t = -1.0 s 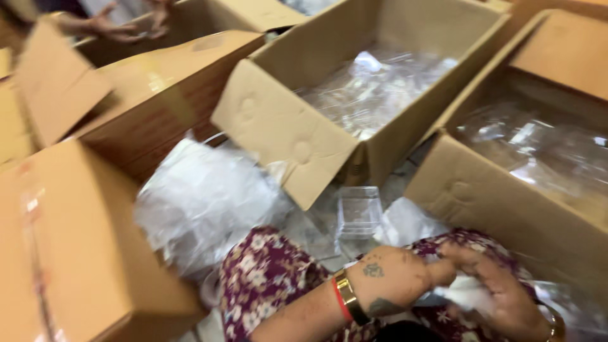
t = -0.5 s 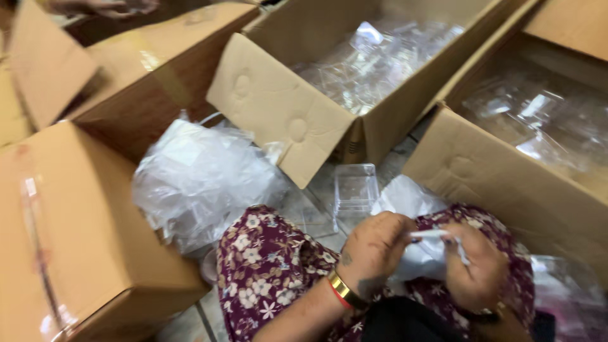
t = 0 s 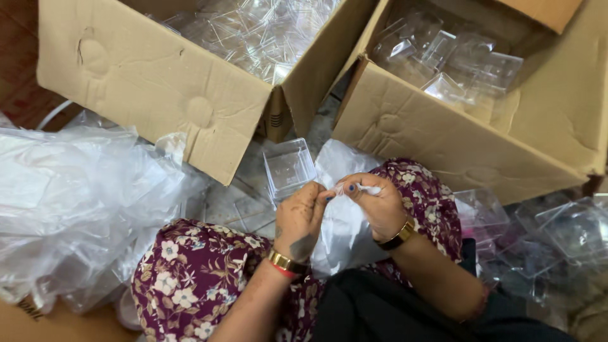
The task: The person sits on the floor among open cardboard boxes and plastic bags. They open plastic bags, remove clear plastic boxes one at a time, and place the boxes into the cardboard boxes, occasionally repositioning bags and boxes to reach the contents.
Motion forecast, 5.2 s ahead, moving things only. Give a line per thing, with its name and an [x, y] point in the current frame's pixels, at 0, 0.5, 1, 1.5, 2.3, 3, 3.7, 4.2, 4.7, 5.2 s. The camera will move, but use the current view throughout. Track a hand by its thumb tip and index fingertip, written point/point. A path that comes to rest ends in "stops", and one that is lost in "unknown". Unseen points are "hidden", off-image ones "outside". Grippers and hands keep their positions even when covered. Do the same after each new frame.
translucent plastic bag: [344, 233] [320, 211] [347, 212] [319, 207] [316, 191] [343, 183] [10, 185] hidden hidden hidden
translucent plastic bag: hidden hidden hidden hidden hidden hidden [343, 183] [332, 193] [327, 206] [304, 199]
left hand: [330, 191]/[325, 192] [261, 166]/[274, 167] [317, 168]/[319, 177] [259, 156]/[262, 151] [273, 166]/[275, 156] [330, 173]/[312, 156] outside [222, 159]/[186, 141] [303, 172]/[300, 173] [251, 164]/[258, 169]
right hand: [348, 186]/[341, 186] [365, 181]/[355, 196] [360, 176]/[355, 180] [335, 169]/[332, 165] [316, 153]/[313, 149] [352, 129]/[349, 124] [379, 105]/[377, 108] [348, 138]/[345, 133] [322, 167]/[320, 166] [326, 181]/[322, 185]

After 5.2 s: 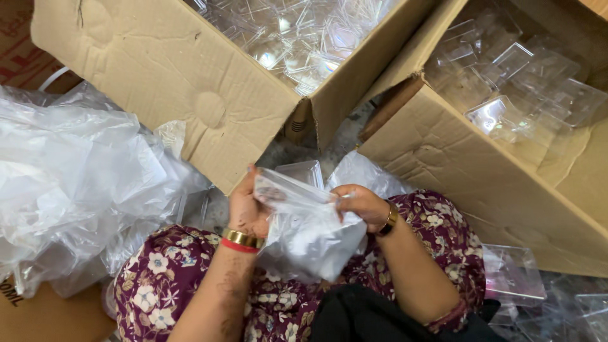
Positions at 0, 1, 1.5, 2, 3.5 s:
translucent plastic bag: [309, 228] [310, 207] [363, 200] [365, 251] outside
left hand: [259, 170]/[266, 178] [290, 169]/[290, 164] [328, 162]/[333, 155] [350, 233]/[343, 200] [231, 194]/[208, 172]
right hand: [338, 203]/[332, 206] [326, 161]/[323, 153] [355, 153]/[354, 149] [393, 150]/[394, 150] [341, 182]/[331, 178]

